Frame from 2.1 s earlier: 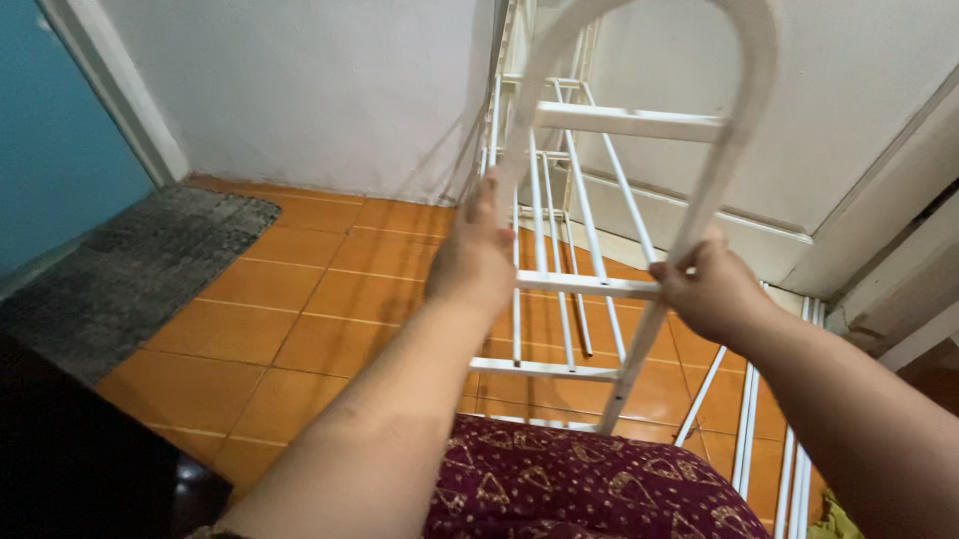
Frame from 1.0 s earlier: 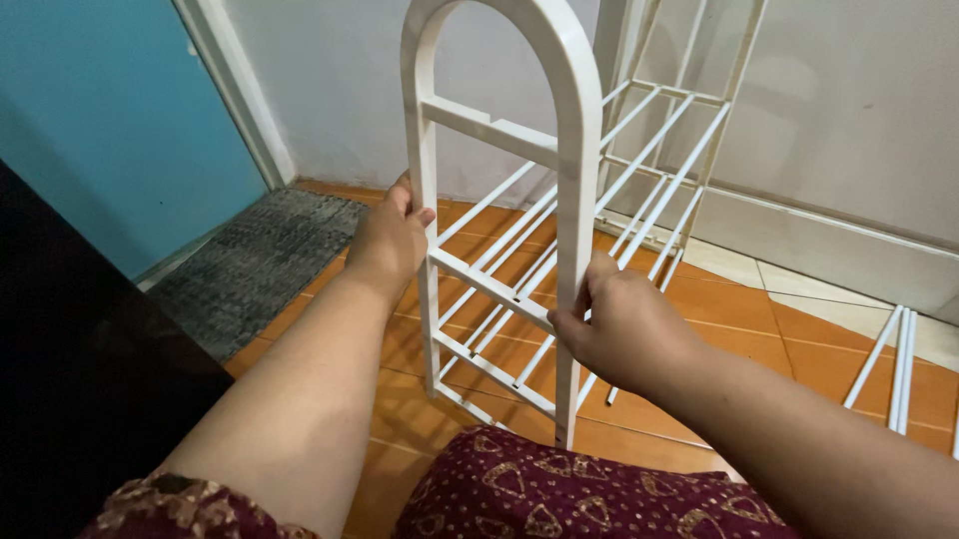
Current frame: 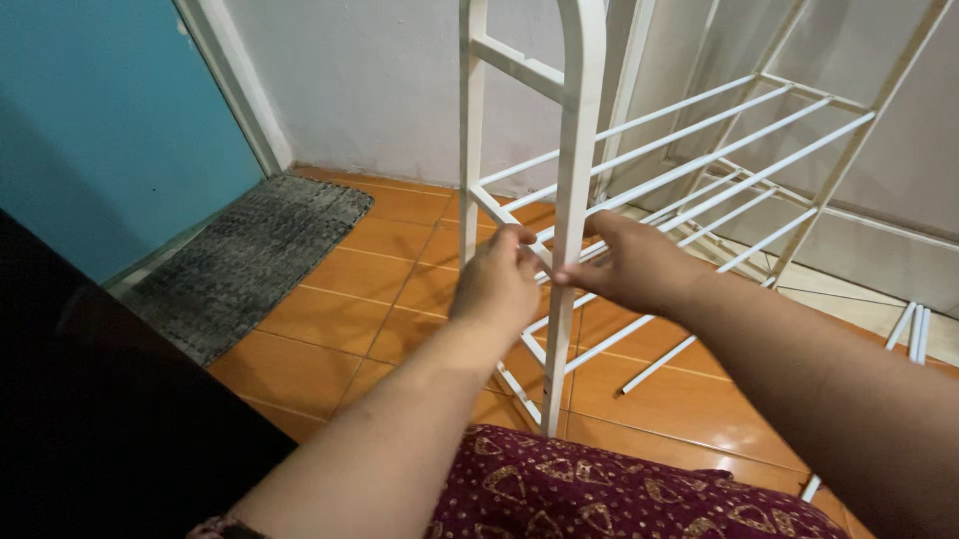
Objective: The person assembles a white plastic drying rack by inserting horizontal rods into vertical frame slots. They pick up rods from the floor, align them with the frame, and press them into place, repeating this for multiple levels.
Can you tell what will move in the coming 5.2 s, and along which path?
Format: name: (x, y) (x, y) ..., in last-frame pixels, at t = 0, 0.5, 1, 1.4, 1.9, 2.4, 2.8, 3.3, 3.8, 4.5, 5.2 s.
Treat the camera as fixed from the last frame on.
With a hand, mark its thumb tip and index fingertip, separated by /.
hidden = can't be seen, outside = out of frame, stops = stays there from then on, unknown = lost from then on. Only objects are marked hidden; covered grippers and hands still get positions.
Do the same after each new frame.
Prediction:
white plastic rack: (644, 202) (640, 201) (676, 241) (665, 256) (656, 265) (628, 258) (631, 265) (633, 263) (633, 265) (620, 263) (635, 262)
white rod: (742, 183) (725, 184) (704, 261) (686, 280) (678, 296) (632, 293) (638, 301) (639, 291) (640, 301) (607, 299) (630, 297)
left hand: (540, 250)/(530, 230) (546, 286)/(529, 257) (450, 255)/(438, 234) (475, 290)/(451, 237) (473, 275)/(453, 246) (458, 282)/(451, 254) (453, 294)/(443, 266) (380, 240)/(426, 264) (379, 240)/(422, 262) (381, 243)/(424, 259) (393, 238)/(436, 265)
right hand: (560, 280)/(579, 238) (615, 248)/(640, 223) (590, 279)/(576, 251) (542, 287)/(548, 279) (520, 282)/(531, 287) (471, 293)/(502, 288) (467, 286)/(489, 292) (490, 294)/(460, 274) (482, 289)/(465, 277) (458, 285)/(440, 274) (480, 289)/(452, 270)

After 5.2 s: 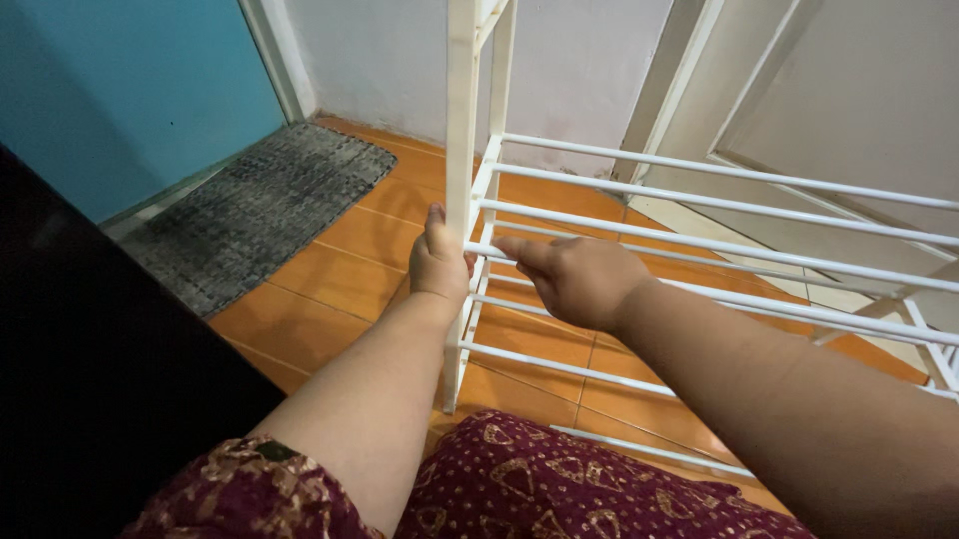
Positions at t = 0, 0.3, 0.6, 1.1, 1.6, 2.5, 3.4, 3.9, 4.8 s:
white rod: (727, 296) (725, 297) (725, 296) (714, 295) (712, 295) (714, 301) (711, 292) stops
left hand: (434, 203)/(474, 235) (434, 202)/(473, 237) (432, 204)/(472, 242) (484, 247)/(462, 238) (491, 253)/(464, 249) (489, 251)/(461, 242) (492, 247)/(464, 240) stops
right hand: (527, 267)/(498, 243) (522, 263)/(504, 253) (530, 264)/(513, 248) (519, 270)/(506, 251) (507, 255)/(503, 254) (513, 262)/(491, 244) (506, 254)/(496, 251) (516, 273)/(488, 234) (539, 274)/(501, 237)

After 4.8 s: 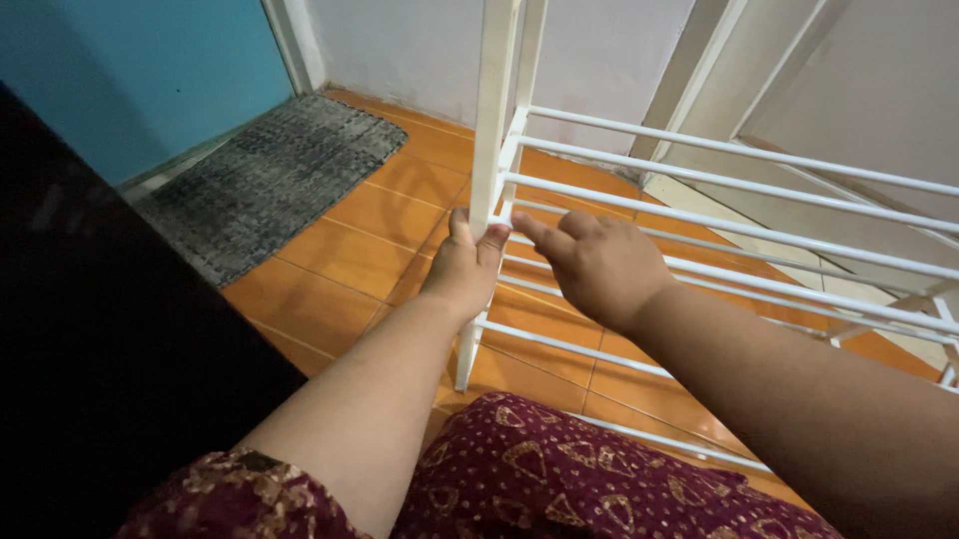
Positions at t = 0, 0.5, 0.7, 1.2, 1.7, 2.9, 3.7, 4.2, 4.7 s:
white plastic rack: (712, 232) (715, 231) (715, 235) (712, 234) (708, 239) (707, 240) (664, 241) (658, 240) (667, 235)
white rod: (734, 277) (733, 281) (738, 279) (735, 279) (733, 277) (727, 288) (679, 305) (672, 300) (676, 323)
left hand: (504, 224)/(480, 216) (506, 224)/(475, 210) (505, 224)/(474, 207) (506, 224)/(470, 201) (499, 227)/(469, 203) (471, 195)/(468, 190) (384, 184)/(427, 209) (390, 174)/(427, 188) (396, 172)/(438, 206)
right hand: (555, 258)/(517, 219) (536, 234)/(522, 217) (547, 249)/(522, 210) (541, 242)/(530, 222) (546, 245)/(517, 212) (601, 249)/(587, 230) (484, 232)/(463, 214) (487, 231)/(450, 200) (496, 281)/(478, 257)

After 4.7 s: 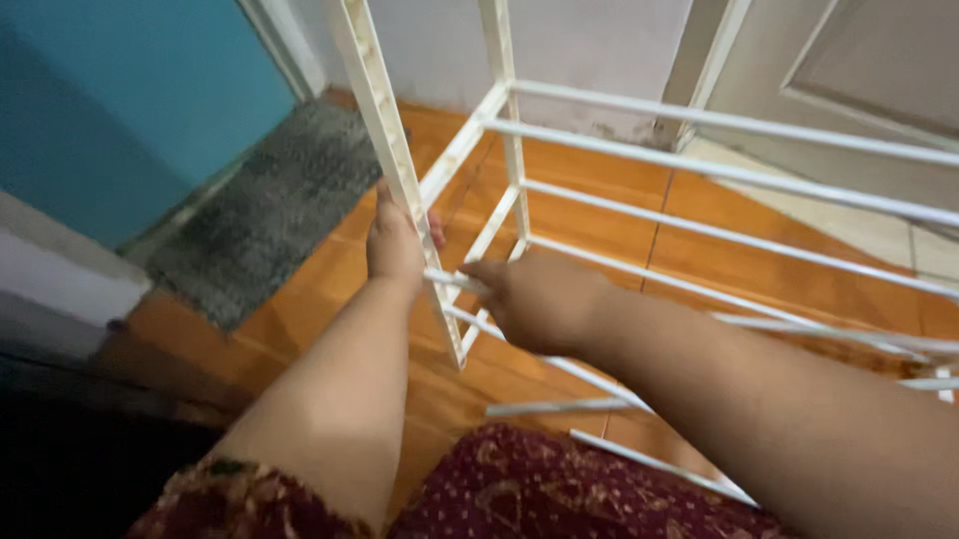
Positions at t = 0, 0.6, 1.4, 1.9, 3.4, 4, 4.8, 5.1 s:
white plastic rack: (697, 225) (770, 254) (882, 277) (941, 277) outside outside outside outside
white rod: (704, 344) (849, 371) (937, 367) outside (925, 382) (917, 394) outside (955, 414)
left hand: (378, 184)/(431, 214) (494, 282)/(485, 270) (866, 367)/(869, 317) outside outside outside outside outside
right hand: (487, 306)/(468, 276) (678, 326)/(647, 293) outside outside outside outside outside outside

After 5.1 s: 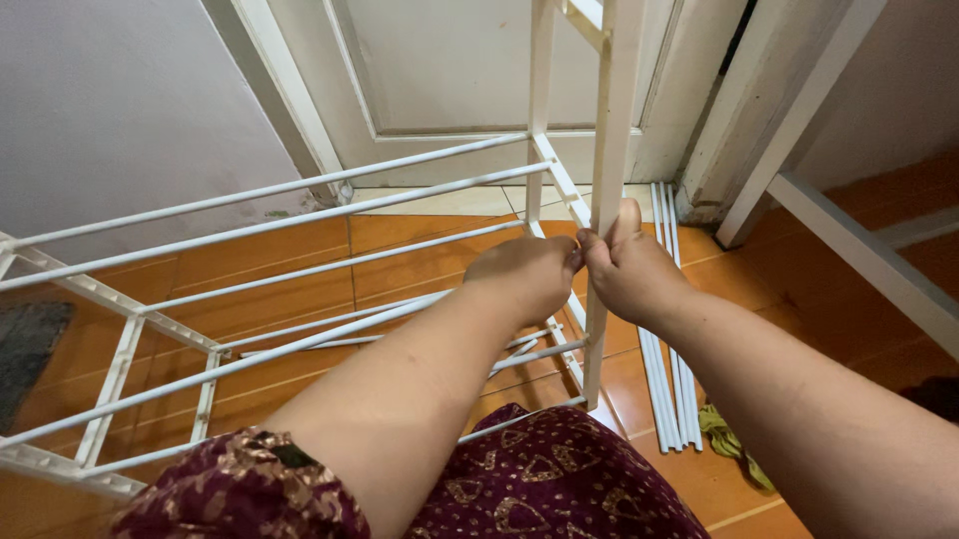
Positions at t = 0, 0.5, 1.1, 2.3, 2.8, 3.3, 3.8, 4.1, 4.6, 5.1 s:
white plastic rack: (342, 266) (334, 268) (311, 257) (343, 326) stops
white rod: (307, 343) (290, 338) (304, 284) (305, 297) stops
bunch of three white rods: (375, 347) (375, 347) (375, 347) (375, 347) (375, 347) (375, 347) (335, 365) (322, 363) (359, 393) (418, 405)
left hand: (568, 258)/(561, 276) (559, 258)/(547, 268) (452, 246)/(469, 226) (330, 468)/(321, 473) (351, 452)/(330, 430) (361, 434)/(334, 404) (331, 498)/(324, 497) (333, 497)/(327, 495) (334, 485)/(318, 456) (338, 479)/(319, 454)
right hand: (583, 234)/(605, 223) (585, 234)/(601, 227) (550, 237)/(568, 218) (510, 403)/(523, 376) (503, 399)/(513, 365) (498, 372)/(506, 345) (485, 359)/(492, 348) (461, 385)/(467, 370) (432, 442)/(425, 418) (444, 449)/(448, 404)

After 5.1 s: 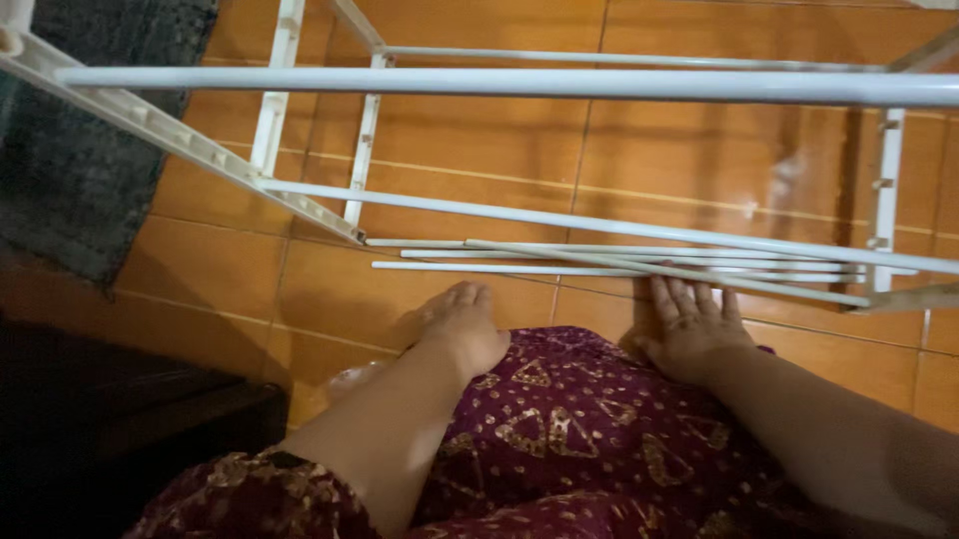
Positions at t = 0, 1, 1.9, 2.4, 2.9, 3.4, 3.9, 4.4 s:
bunch of three white rods: (614, 260) (611, 313) (370, 302) (384, 290) (535, 310) (698, 232) outside hidden
left hand: (506, 331)/(481, 282) (502, 334)/(490, 338) (381, 271)/(390, 279) (294, 250)/(341, 263) (353, 235)/(396, 280) outside unknown
right hand: (636, 336)/(657, 275) (663, 314)/(670, 299) (534, 328)/(531, 318) (652, 359)/(659, 337) outside outside outside outside

